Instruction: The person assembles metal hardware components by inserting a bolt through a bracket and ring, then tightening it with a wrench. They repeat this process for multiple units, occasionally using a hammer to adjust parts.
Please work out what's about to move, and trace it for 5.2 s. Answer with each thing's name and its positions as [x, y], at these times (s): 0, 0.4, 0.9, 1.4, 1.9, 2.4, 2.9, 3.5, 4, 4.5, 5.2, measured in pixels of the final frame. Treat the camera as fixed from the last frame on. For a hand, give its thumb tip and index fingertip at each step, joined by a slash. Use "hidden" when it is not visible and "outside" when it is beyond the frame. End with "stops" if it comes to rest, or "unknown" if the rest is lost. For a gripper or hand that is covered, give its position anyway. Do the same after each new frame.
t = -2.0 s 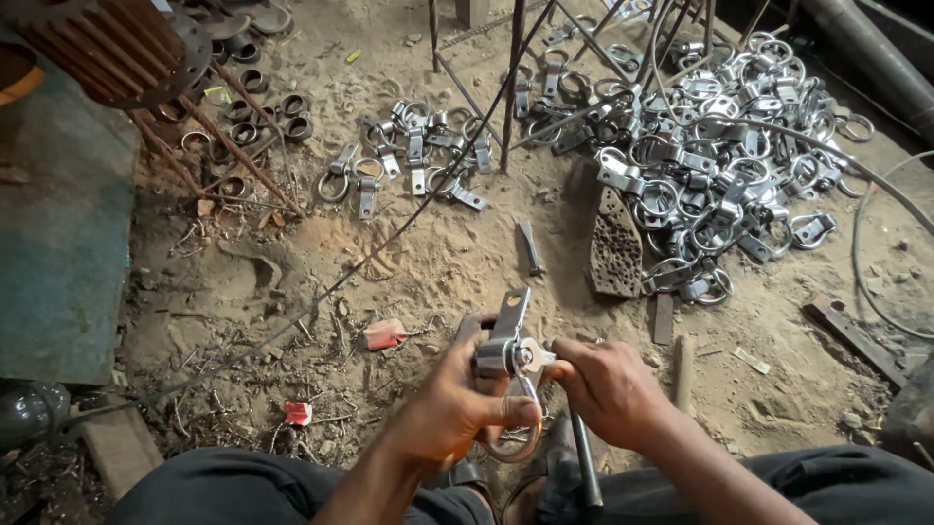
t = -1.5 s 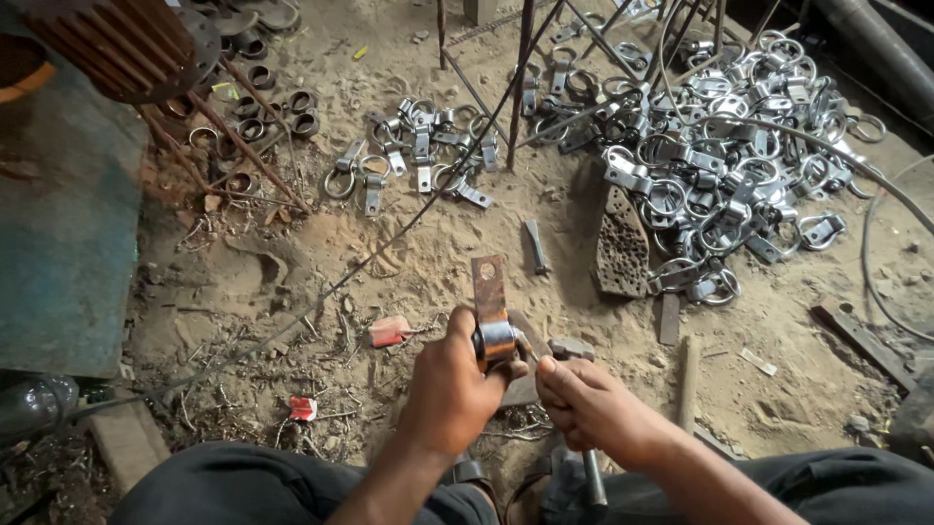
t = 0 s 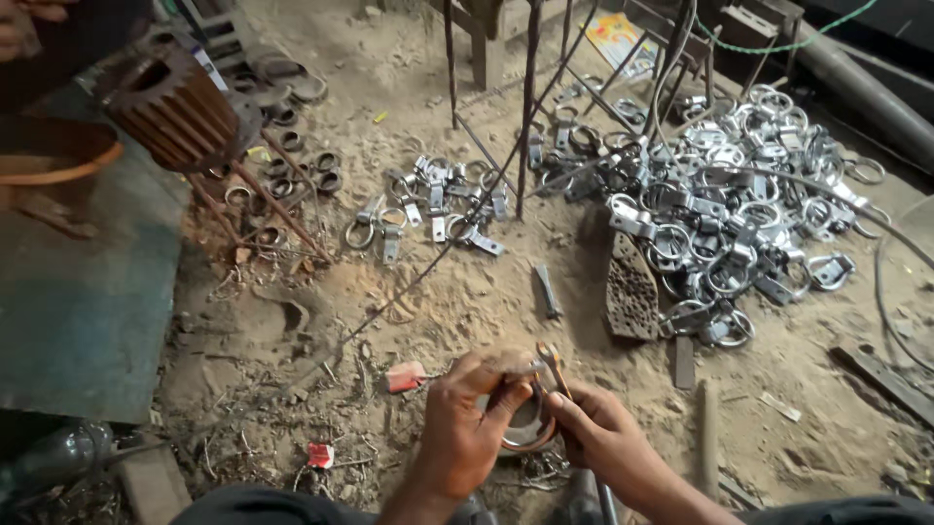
open-ended steel wrench: [558, 379] [546, 395] [538, 402] [564, 377] [582, 370] [575, 386] [557, 380] [550, 384] [560, 394] [567, 376] [545, 388]
chrome bracket with ring and bolt: [517, 391] [512, 388] [499, 397] [519, 388] [530, 387] [523, 386] [515, 382] [521, 405] [530, 422] [514, 402] [513, 406]
left hand: [523, 387]/[524, 365] [504, 365]/[514, 365] [484, 361]/[498, 384] [522, 383]/[525, 372] [490, 375]/[518, 346] [519, 382]/[519, 365] [509, 383]/[520, 373] [486, 367]/[525, 386] [499, 371]/[539, 394] [496, 362]/[515, 378] [501, 374]/[522, 373]
right hand: [556, 397]/[545, 418] [535, 418]/[527, 414] [537, 423]/[540, 414] [549, 396]/[541, 411] [560, 390]/[553, 403] [555, 399]/[551, 411] [566, 387]/[565, 384] [567, 395]/[559, 379] [563, 391]/[579, 400] [573, 378]/[583, 392] [556, 394]/[580, 419]

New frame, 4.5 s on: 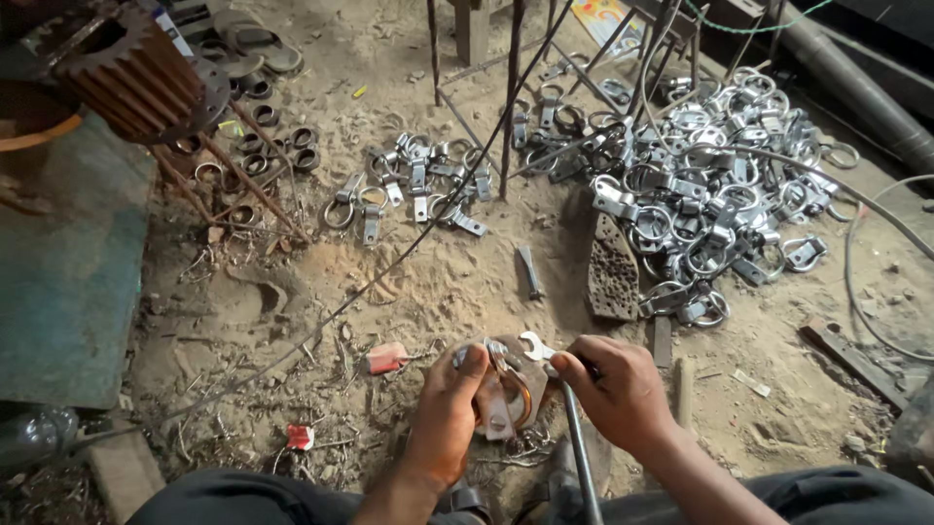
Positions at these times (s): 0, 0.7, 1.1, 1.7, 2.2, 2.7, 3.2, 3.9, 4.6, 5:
open-ended steel wrench: [549, 356] [527, 368] [524, 363] [529, 364] [570, 399] [558, 349] [569, 344] [583, 334] [551, 341] [789, 458]
chrome bracket with ring and bolt: [496, 382] [495, 386] [495, 383] [487, 376] [487, 376] [491, 378] [505, 372] [514, 364] [493, 359] [478, 372]
left hand: [478, 343]/[497, 358] [483, 354]/[504, 354] [473, 346]/[492, 355] [442, 337]/[487, 367] [440, 336]/[482, 363] [450, 338]/[489, 351] [500, 352]/[497, 323] [489, 373]/[503, 311] [456, 342]/[482, 371] [448, 346]/[480, 364]
right hand: [554, 358]/[564, 372] [538, 374]/[560, 398] [535, 368]/[553, 390] [542, 383]/[540, 380] [563, 386]/[561, 374] [546, 370]/[549, 369] [533, 379]/[550, 376] [553, 372]/[560, 362] [533, 381]/[537, 384] [652, 409]/[620, 399]

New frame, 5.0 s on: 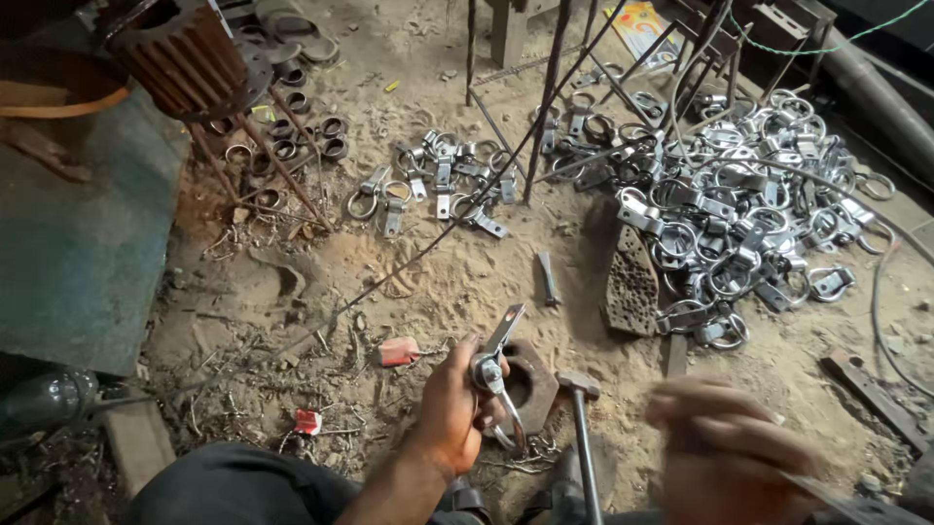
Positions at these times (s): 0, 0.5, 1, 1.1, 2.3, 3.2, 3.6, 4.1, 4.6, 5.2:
open-ended steel wrench: [810, 489] [579, 341] [578, 351] [579, 352] [517, 403] [563, 354] [552, 358] [564, 373] [568, 385] [627, 382]
chrome bracket with ring and bolt: [490, 373] [501, 367] [520, 357] [522, 359] [500, 457] hidden hidden hidden hidden hidden
left hand: [463, 344]/[493, 365] [465, 339]/[482, 376] [479, 334]/[526, 352] [474, 337]/[525, 357] [457, 333]/[477, 331] [454, 335]/[476, 336] [471, 337]/[488, 341] [517, 378]/[487, 299] [503, 341]/[440, 281] [514, 249]/[504, 251]
right hand: [668, 426]/[637, 413] [584, 367]/[564, 369] [572, 374]/[554, 374] [574, 372]/[556, 373] [508, 462]/[513, 432] [534, 378]/[536, 371] [531, 389]/[552, 386] [549, 372]/[559, 365] [549, 379]/[553, 368] [615, 370]/[600, 363]

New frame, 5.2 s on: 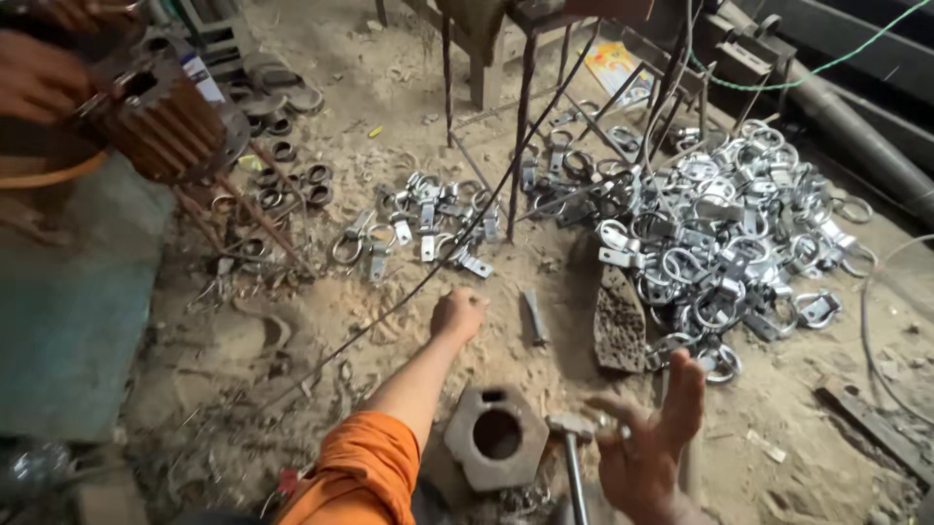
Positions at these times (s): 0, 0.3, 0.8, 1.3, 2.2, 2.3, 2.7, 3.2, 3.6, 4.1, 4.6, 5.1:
open-ended steel wrench: [613, 430] [617, 422] [591, 425] [566, 427] [584, 387] [571, 388] [575, 389] [528, 406] [519, 419] [510, 431] [520, 429] [525, 431]
chrome bracket with ring and bolt: [452, 248] [452, 248] [456, 244] [498, 298] [520, 418] [510, 418] [495, 415] [473, 396] [479, 402] [480, 414] [479, 412] [487, 417]
left hand: [498, 290]/[488, 292] [490, 281]/[481, 261] [461, 256]/[464, 233] [493, 286]/[491, 298] [469, 417]/[502, 393] [436, 410]/[517, 433] [488, 411]/[498, 420] [452, 382]/[472, 401] [464, 391]/[485, 400] [462, 389]/[481, 425] [459, 386]/[481, 426] [468, 386]/[474, 436]
right hand: [600, 419]/[585, 411] [636, 375]/[621, 366] [597, 402]/[587, 397] [581, 390]/[564, 388] [557, 380]/[548, 406] [544, 384]/[535, 410] [557, 374]/[544, 372] [537, 426]/[527, 401] [523, 439]/[512, 410] [518, 448]/[503, 422] [530, 437]/[548, 459] [533, 437]/[548, 453]

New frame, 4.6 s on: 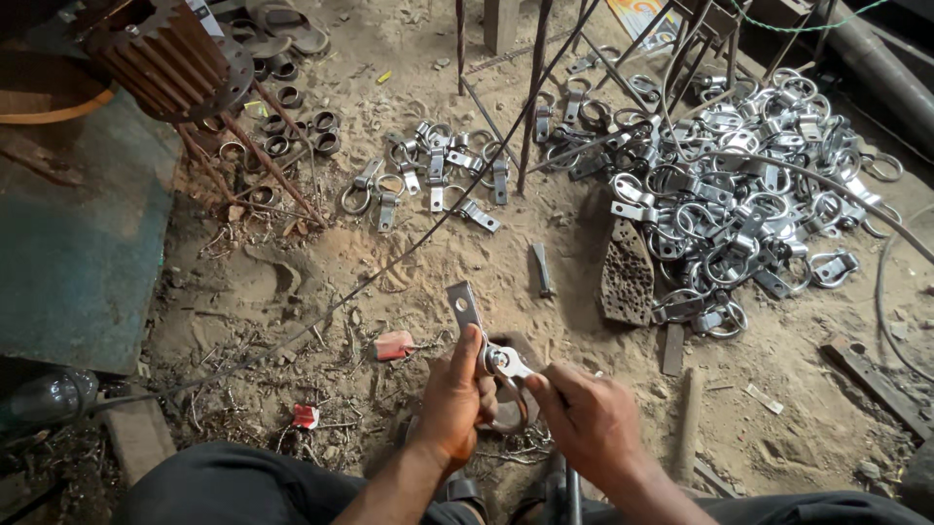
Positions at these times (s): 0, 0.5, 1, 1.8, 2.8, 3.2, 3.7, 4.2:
open-ended steel wrench: [524, 373] [529, 375] [541, 392] [513, 368] [534, 372] [563, 396] [550, 387] [550, 390]
chrome bracket with ring and bolt: [485, 356] [492, 360] [509, 389] [479, 348] [501, 366] [534, 407] [477, 362] [465, 355]
left hand: [466, 331]/[486, 370] [475, 331]/[479, 378] [493, 351]/[517, 406] [465, 329]/[479, 375] [491, 339]/[498, 378] [521, 376]/[536, 421] [456, 339]/[475, 365] [444, 335]/[469, 361]
right hand: [533, 380]/[550, 402] [537, 381]/[550, 396] [542, 385]/[556, 384] [525, 380]/[540, 413] [546, 377]/[553, 393] [568, 395]/[580, 379] [554, 349]/[545, 383] [555, 351]/[546, 386]

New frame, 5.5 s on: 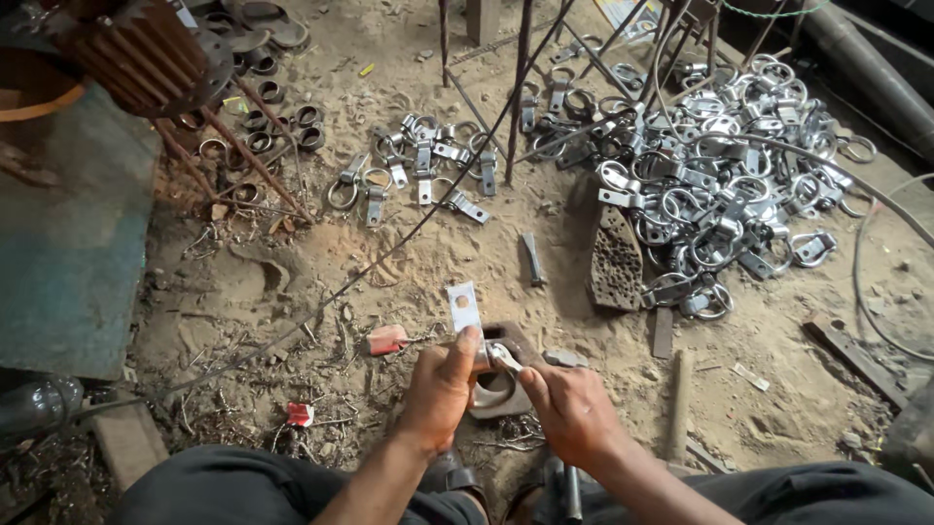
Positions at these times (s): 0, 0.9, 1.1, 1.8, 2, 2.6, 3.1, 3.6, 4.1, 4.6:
open-ended steel wrench: [512, 363] [533, 353] [517, 351] [519, 345] [521, 348] [509, 364] [509, 358] [512, 357] [520, 343] [505, 351]
chrome bracket with ring and bolt: [480, 350] [469, 339] [473, 340] [488, 352] [488, 351] [461, 331] [462, 331] [486, 348] [470, 342] [454, 326]
left hand: [468, 335]/[499, 367] [417, 310]/[481, 333] [434, 312]/[473, 337] [458, 323]/[467, 358] [465, 324]/[466, 357] [492, 342]/[473, 344] [480, 335]/[483, 348] [460, 329]/[494, 349] [452, 323]/[476, 350] [459, 328]/[470, 336]
right hand: [523, 370]/[534, 392] [549, 375]/[540, 365] [543, 373]/[539, 368] [544, 360]/[530, 336] [547, 356]/[541, 346] [525, 381]/[510, 403] [525, 376]/[529, 398] [525, 367]/[536, 378] [530, 356]/[545, 375] [523, 370]/[533, 403]

